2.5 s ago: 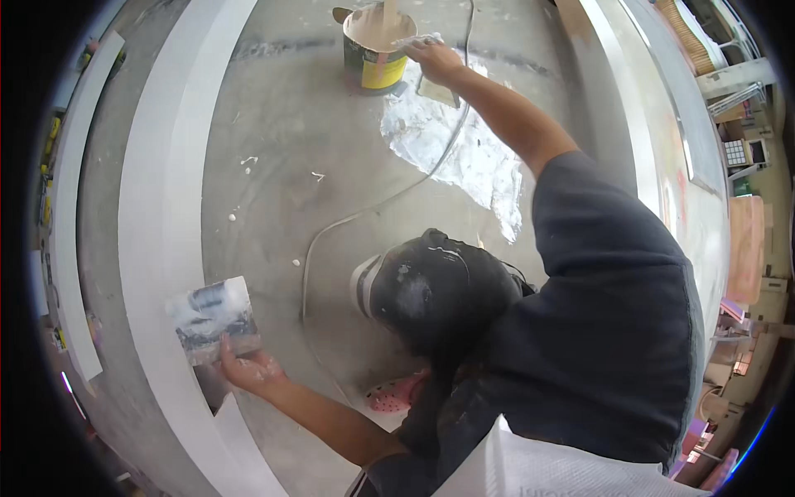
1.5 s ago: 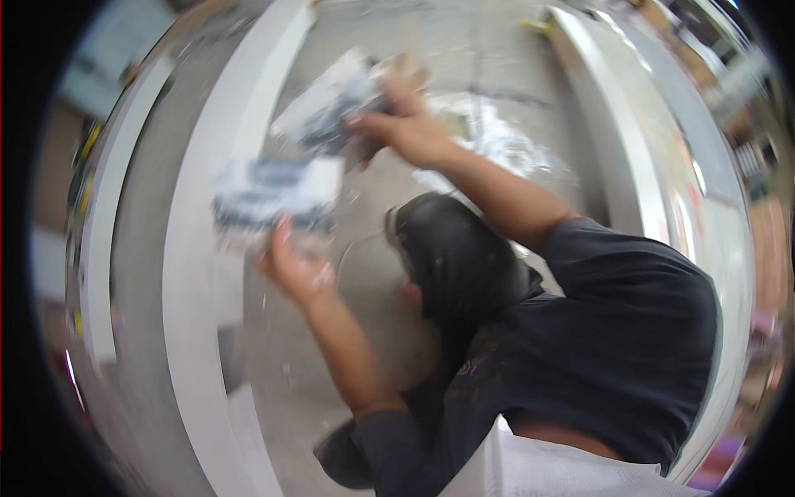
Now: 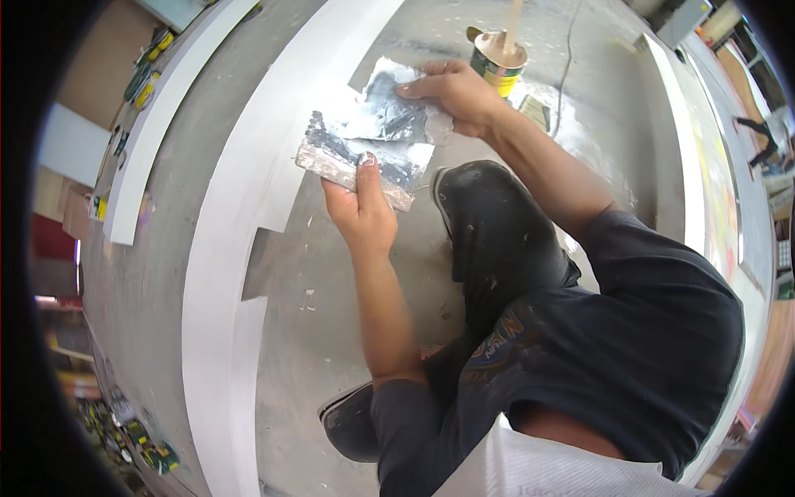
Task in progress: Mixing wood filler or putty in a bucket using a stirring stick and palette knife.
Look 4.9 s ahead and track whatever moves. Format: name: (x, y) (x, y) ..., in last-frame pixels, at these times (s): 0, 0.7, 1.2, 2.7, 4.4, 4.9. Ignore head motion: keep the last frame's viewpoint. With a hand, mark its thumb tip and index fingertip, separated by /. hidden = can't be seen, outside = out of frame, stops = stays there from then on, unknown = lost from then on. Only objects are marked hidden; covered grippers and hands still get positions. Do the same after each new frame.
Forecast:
rectangular metal putty scraper: (363, 159) (254, 213) (259, 229) (356, 188) outside (612, 477)
rectangular metal putty scraper: (395, 106) (364, 142) (302, 81) (382, 166) (409, 477) (583, 479)
open can of beige putty: (497, 63) (497, 63) (497, 63) (497, 63) (421, 182) (323, 468)
wooden stirring stick: (513, 25) (513, 25) (513, 25) (513, 25) (372, 132) outside
left hand: (355, 165)/(334, 148) (245, 217)/(268, 201) (253, 238)/(241, 227) (342, 208)/(343, 204) outside (622, 479)/(619, 474)
right hand: (400, 89)/(396, 88) (367, 111)/(346, 120) (333, 64)/(323, 42) (460, 94)/(459, 94) (421, 143)/(416, 140) (292, 434)/(272, 437)

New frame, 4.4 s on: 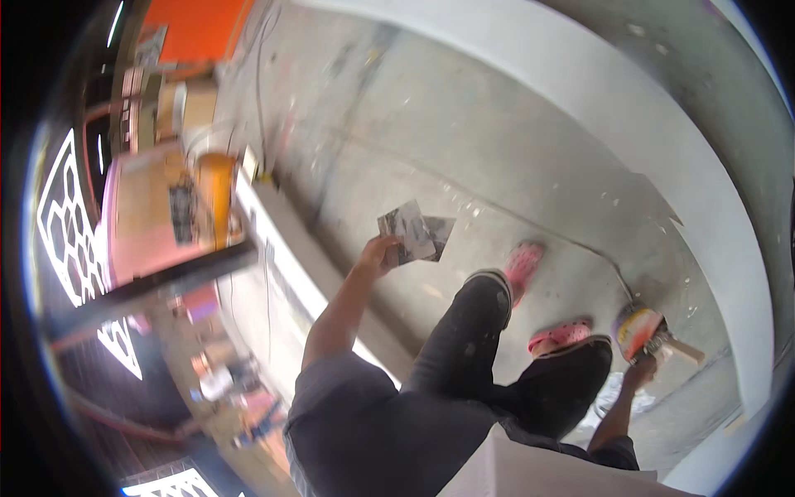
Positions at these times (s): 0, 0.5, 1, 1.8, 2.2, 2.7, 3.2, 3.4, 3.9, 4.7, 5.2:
rectangular metal putty scraper: (405, 232) (368, 374) (355, 371) (212, 232) (177, 103) (179, 48) outside outside outside hidden hidden
rectangular metal putty scraper: (435, 236) (380, 359) (350, 352) (214, 218) (182, 92) hidden hidden hidden outside outside hidden
open can of beige putty: (638, 332) (495, 269) (360, 68) outside outside outside outside outside outside outside outside
wooden stirring stick: (682, 348) (526, 163) outside outside outside outside outside outside outside outside outside
left hand: (400, 237)/(406, 233) (362, 380)/(366, 377) (349, 379)/(356, 373) (211, 238)/(216, 235) (171, 114)/(176, 113) (177, 48)/(180, 47) outside outside outside unknown
right hand: (654, 360)/(659, 357) (553, 259)/(557, 230) (401, 35)/(397, 16) outside outside outside outside outside outside outside outside

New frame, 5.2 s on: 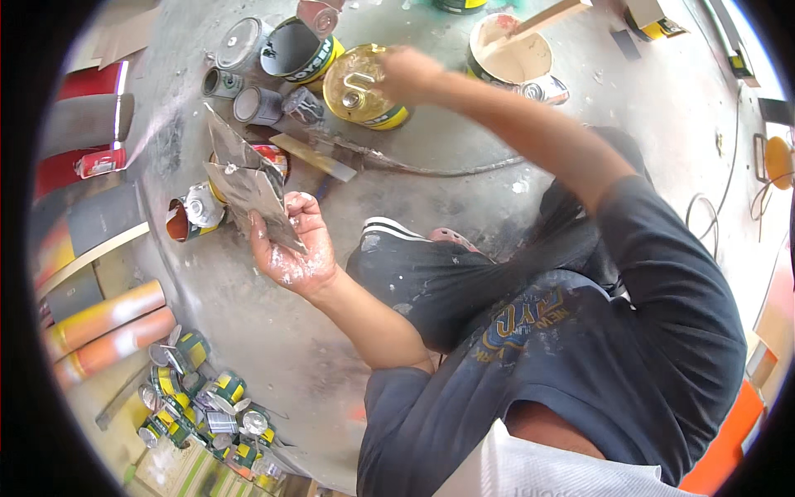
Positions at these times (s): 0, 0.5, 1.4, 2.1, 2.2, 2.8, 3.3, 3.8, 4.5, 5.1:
rectangular metal putty scraper: (257, 205) (257, 185) (288, 140) (279, 106) (279, 105) (283, 105) (280, 102) (250, 105) outside (429, 11)
rectangular metal putty scraper: (232, 147) (243, 141) hidden hidden hidden hidden hidden hidden outside outside
wooden stirring stick: (542, 21) (542, 21) (542, 21) (542, 21) (542, 21) (542, 21) (542, 21) (542, 21) (550, 42) (592, 53)
green and yellow can with gold top: (366, 88) (374, 102) (430, 71) (437, 69) (437, 69) (432, 64) (436, 57) (419, 74) (407, 103) (407, 103)
left hand: (253, 221)/(249, 194) (256, 205)/(259, 189) (284, 137)/(293, 132) (282, 113)/(283, 124) (281, 113)/(283, 123) (281, 109)/(287, 116) (277, 108)/(288, 108) (246, 106)/(264, 94) outside (421, 7)/(423, 4)
right hand: (385, 80)/(386, 61) (368, 108)/(379, 102) (414, 49)/(413, 59) (432, 47)/(427, 46) (432, 47)/(427, 45) (430, 48)/(425, 49) (433, 47)/(427, 43) (394, 75)/(399, 75) (545, 61)/(540, 50) (586, 76)/(579, 67)

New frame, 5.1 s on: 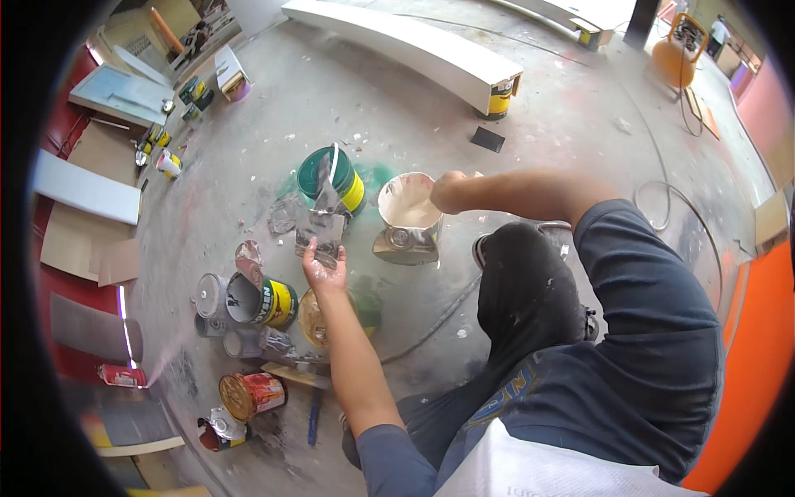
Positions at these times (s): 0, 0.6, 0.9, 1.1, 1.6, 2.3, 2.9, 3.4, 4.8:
rectangular metal putty scraper: (319, 239) (347, 227) (343, 232) (340, 231) (351, 221) (355, 215) (364, 217) (305, 199) (283, 272)
rectangular metal putty scraper: (328, 209) (348, 197) (344, 203) (340, 202) (352, 191) (361, 180) (378, 182) (327, 168) (309, 247)
wooden stirring stick: (437, 195) (441, 181) (431, 172) (437, 194) (426, 191) (402, 200) (449, 204) hidden (442, 172)
left hand: (311, 240)/(314, 234) (341, 231)/(344, 226) (339, 235)/(341, 230) (344, 225)/(345, 220) (345, 222)/(352, 214) (356, 219)/(357, 221) (367, 216)/(369, 216) (306, 204)/(305, 201) (276, 272)/(282, 265)
right hand: (457, 208)/(450, 204) (448, 207)/(443, 205) (438, 197)/(432, 195) (449, 205)/(447, 203) (444, 188)/(443, 188) (422, 188)/(417, 185) (476, 187)/(478, 188) (440, 158)/(438, 155) (420, 116)/(425, 95)

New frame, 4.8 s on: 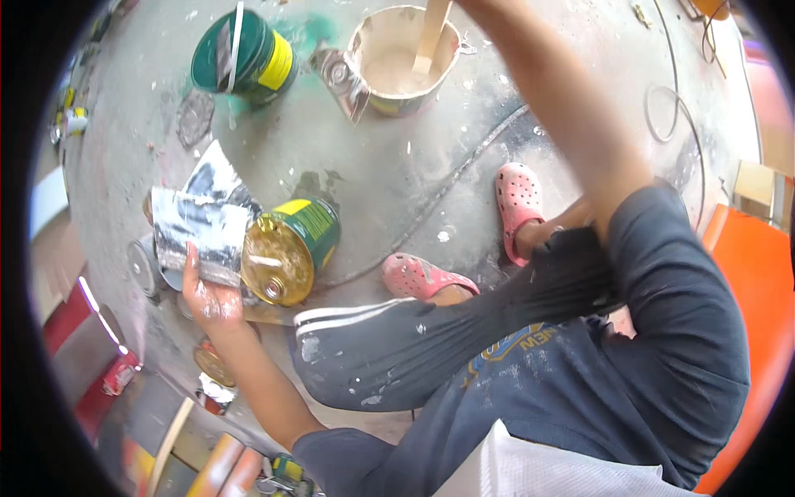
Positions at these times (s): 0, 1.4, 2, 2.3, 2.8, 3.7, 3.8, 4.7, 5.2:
rectangular metal putty scraper: (199, 236) (208, 197) (323, 159) (350, 116) (374, 139) (330, 86) (345, 84) (340, 85) (329, 84)
rectangular metal putty scraper: (220, 180) (245, 113) (340, 89) (370, 54) (385, 86) (355, 43) (372, 42) (367, 43) (363, 44)
wooden stirring stick: (432, 31) (425, 43) (432, 54) (464, 69) (450, 61) (429, 47) (428, 56) (439, 47) (425, 46)
left hand: (188, 246)/(193, 223) (180, 221)/(184, 189) (303, 180)/(309, 153) (341, 126)/(366, 107) (367, 145)/(387, 126) (327, 94)/(329, 73) (333, 89)/(335, 71) (330, 90)/(343, 68) (324, 87)/(333, 67)

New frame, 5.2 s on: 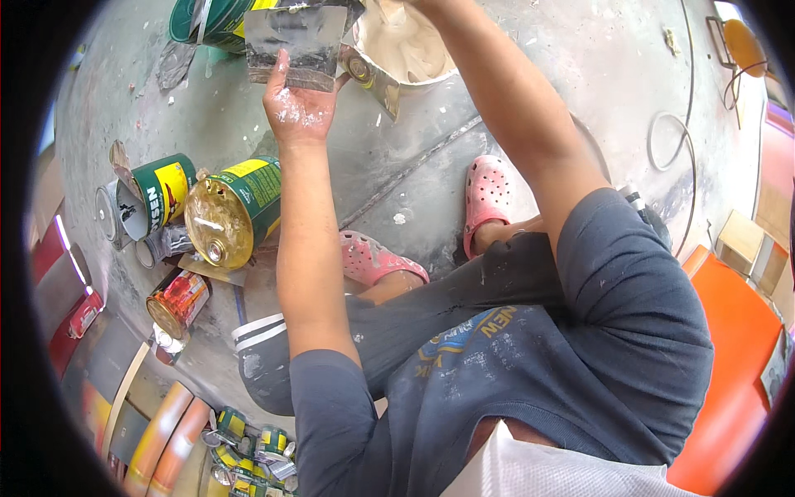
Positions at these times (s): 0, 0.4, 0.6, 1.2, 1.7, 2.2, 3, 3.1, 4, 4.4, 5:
rectangular metal putty scraper: (293, 47) (281, 51) (292, 43) (325, 74) (253, 42) (242, 46) (257, 41) (253, 45) (255, 53) (231, 32) (143, 63)
rectangular metal putty scraper: (338, 6) (316, 13) (329, 3) (353, 25) (291, 6) (283, 22) (301, 25) (299, 29) (305, 36) outside (155, 32)
wooden stirring stick: (390, 12) (431, 27) (437, 28) (413, 15) (404, 17) (408, 14) (371, 6) (368, 13) (385, 28) outside (382, 3)
left hand: (284, 50)/(303, 28) (276, 53)/(296, 32) (283, 46)/(296, 27) (313, 76)/(332, 63) (248, 50)/(269, 43) (236, 56)/(247, 48) (249, 51)/(257, 39) (250, 48)/(259, 36) (250, 47)/(273, 36) (222, 28)/(235, 27) (135, 65)/(141, 59)

